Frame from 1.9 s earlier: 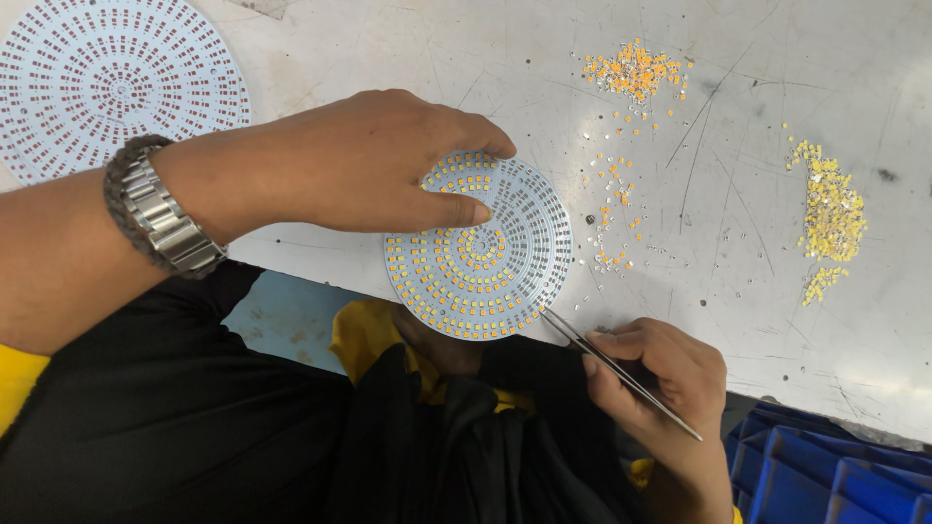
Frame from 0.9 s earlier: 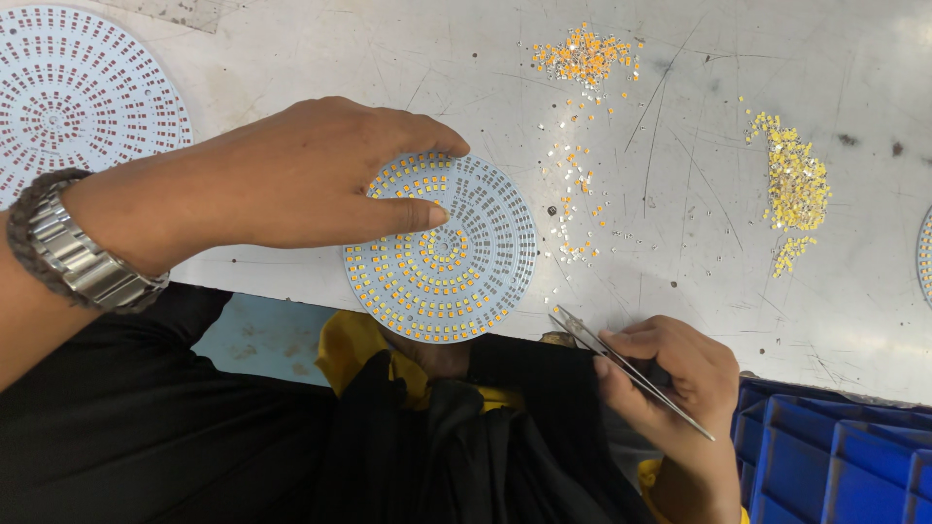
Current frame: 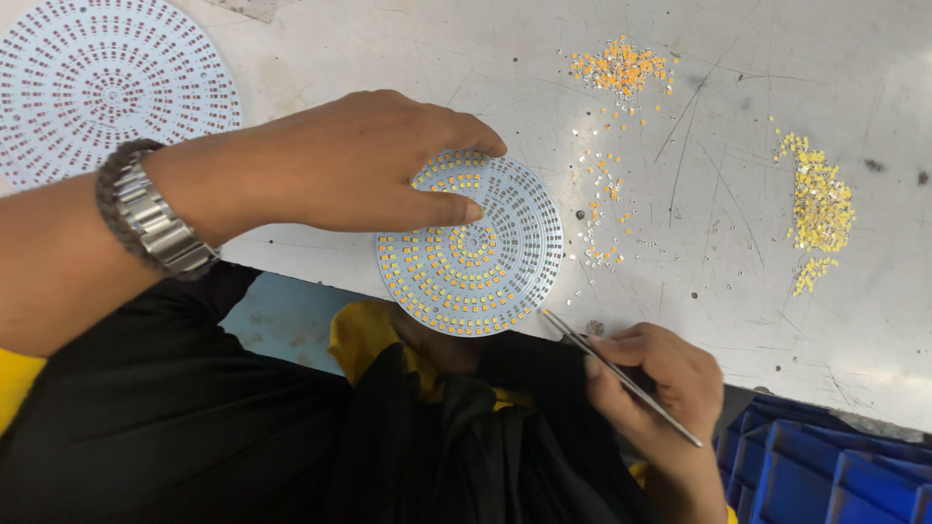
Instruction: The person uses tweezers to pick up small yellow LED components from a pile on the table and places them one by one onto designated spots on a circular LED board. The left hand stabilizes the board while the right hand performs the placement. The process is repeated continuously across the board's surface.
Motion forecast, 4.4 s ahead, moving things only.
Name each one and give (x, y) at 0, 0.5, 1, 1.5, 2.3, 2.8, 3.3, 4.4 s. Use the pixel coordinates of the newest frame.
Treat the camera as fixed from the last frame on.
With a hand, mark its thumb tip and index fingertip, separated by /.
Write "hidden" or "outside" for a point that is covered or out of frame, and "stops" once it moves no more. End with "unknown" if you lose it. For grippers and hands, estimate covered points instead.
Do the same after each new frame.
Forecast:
metal tweezers: (622, 377) (612, 370) (679, 342) (677, 341) (630, 353) (698, 305) (688, 308) (684, 306)
left hand: (474, 215)/(490, 146) (473, 217)/(493, 149) (454, 224)/(477, 161) (452, 226)/(474, 161) (476, 215)/(492, 152) (460, 225)/(488, 158) stops
right hand: (591, 356)/(604, 344) (583, 350)/(596, 340) (649, 321)/(660, 311) (644, 320)/(658, 311) (590, 340)/(600, 326) (664, 288)/(671, 280) (657, 286)/(666, 278) (655, 292)/(662, 278)

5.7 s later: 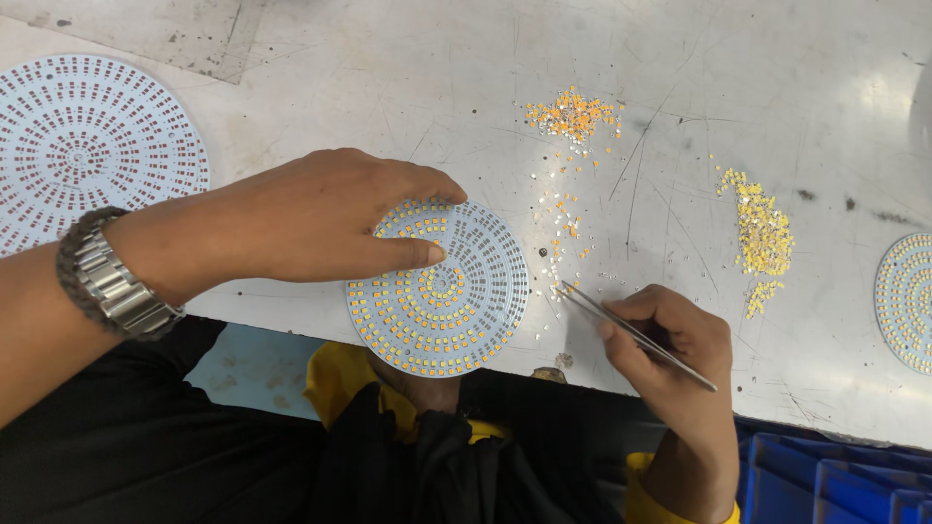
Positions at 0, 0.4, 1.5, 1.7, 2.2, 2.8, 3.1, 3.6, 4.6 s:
metal tweezers: (638, 336) (640, 335) (620, 356) (618, 355) (618, 354) (649, 344) (650, 337) (653, 335) (585, 380)
right hand: (605, 324)/(614, 312) (607, 322)/(615, 308) (588, 358)/(594, 340) (585, 359)/(590, 340) (583, 356)/(587, 337) (618, 330)/(625, 320) (615, 323)/(625, 311) (618, 321)/(628, 310) (549, 359)/(563, 352)

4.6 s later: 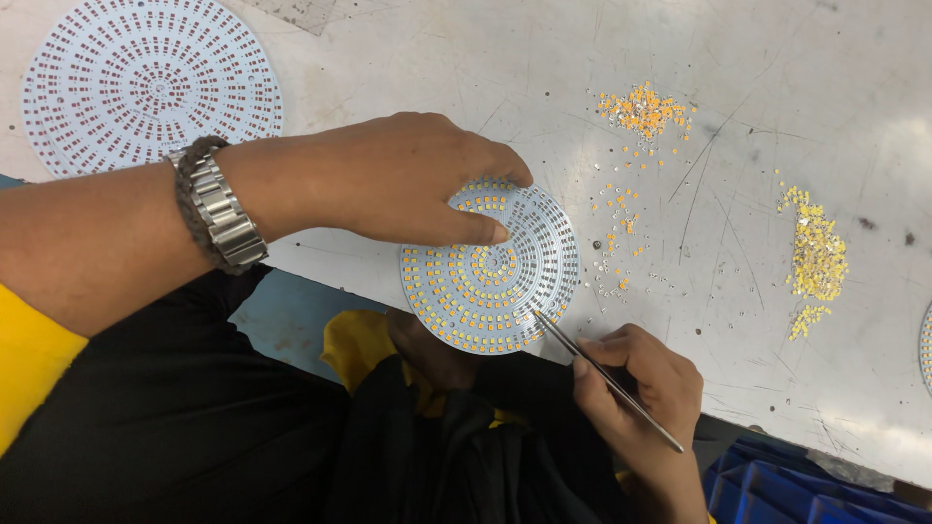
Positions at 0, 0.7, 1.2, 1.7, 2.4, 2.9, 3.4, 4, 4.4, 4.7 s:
metal tweezers: (609, 381) (672, 345) (660, 363) (656, 345) (687, 346) (683, 350) (663, 361) (652, 371) (703, 355) (677, 355)
partly filled round LED board: (488, 266) (480, 268) (483, 266) (484, 267) (477, 268) (473, 268) (482, 274) (483, 290) (477, 293) (472, 292)
left hand: (492, 238)/(520, 178) (492, 244)/(513, 184) (493, 239)/(518, 179) (491, 239)/(520, 178) (487, 247)/(511, 183) (484, 247)/(508, 186) (489, 251)/(520, 192) (491, 273)/(529, 207) (489, 272)/(525, 212) (492, 273)/(521, 213)
right hand: (575, 356)/(589, 351) (644, 324)/(652, 318) (623, 343)/(628, 336) (620, 341)/(625, 328) (656, 331)/(664, 320) (651, 337)/(658, 327) (629, 350)/(639, 344) (616, 367)/(626, 355) (666, 343)/(675, 337) (644, 346)/(654, 333)

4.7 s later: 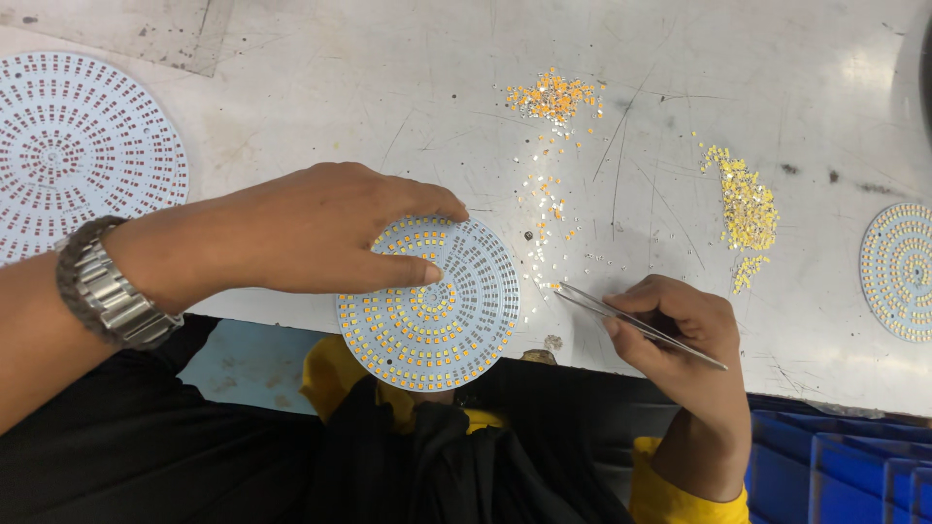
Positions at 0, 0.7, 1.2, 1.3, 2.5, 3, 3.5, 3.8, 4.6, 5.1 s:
metal tweezers: (642, 326) (609, 348) (629, 330) (627, 329) (636, 325) (630, 336) (615, 329) (656, 280) (637, 292) (646, 320)
right hand: (610, 323)/(618, 309) (579, 351)/(587, 339) (595, 338)/(603, 326) (593, 337)/(600, 324) (604, 326)/(610, 314) (597, 334)/(601, 323) (585, 335)/(587, 317) (627, 273)/(628, 262) (607, 285)/(611, 271) (608, 306)/(613, 305)

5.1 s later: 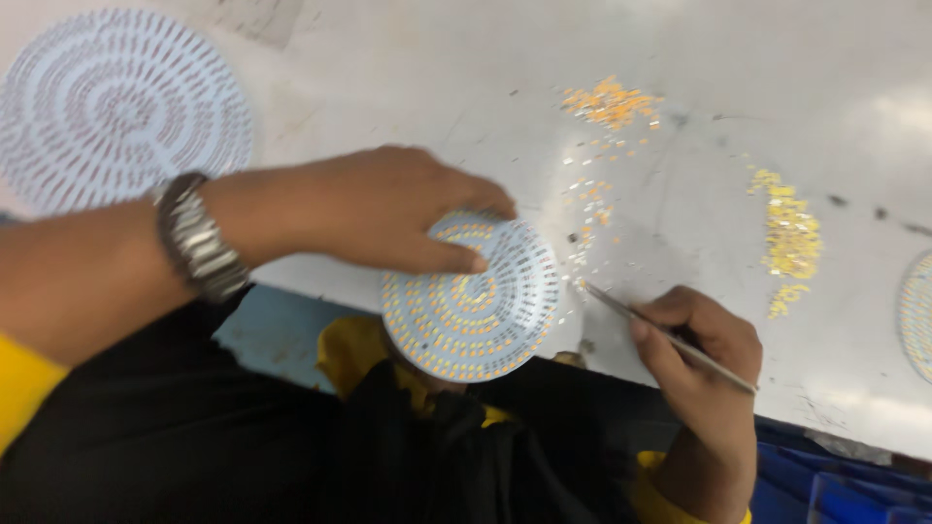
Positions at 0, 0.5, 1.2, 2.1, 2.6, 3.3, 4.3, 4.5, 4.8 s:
metal tweezers: (670, 338) (601, 414) (598, 395) (663, 309) (586, 377) (608, 374) (695, 322) (679, 319) (656, 317)
left hand: (474, 270)/(509, 210) (482, 262)/(512, 202) (479, 260)/(508, 200) (473, 271)/(502, 213) (481, 262)/(511, 204) (483, 263)/(511, 202) (475, 250)/(505, 210) (472, 251)/(510, 210) (466, 257)/(503, 215)
right hand: (632, 320)/(637, 319) (571, 383)/(590, 386) (565, 373)/(581, 370) (639, 291)/(641, 283) (556, 354)/(569, 349) (572, 349)/(583, 343) (663, 298)/(664, 290) (651, 302)/(653, 296) (632, 298)/(634, 292)

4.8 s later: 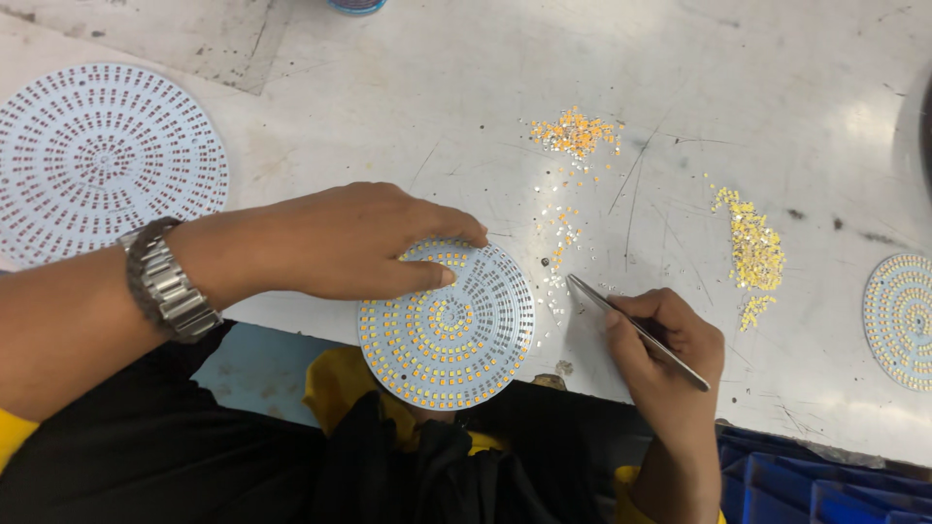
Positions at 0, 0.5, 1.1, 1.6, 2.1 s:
metal tweezers: (638, 332) (626, 321) (627, 316) (630, 313) (598, 370)
partly filled round LED board: (446, 323) (444, 326) (445, 325) (448, 323) (463, 312)
right hand: (613, 314)/(615, 308) (601, 304)/(605, 293) (603, 300)/(608, 290) (607, 300)/(611, 288) (560, 366)/(567, 349)

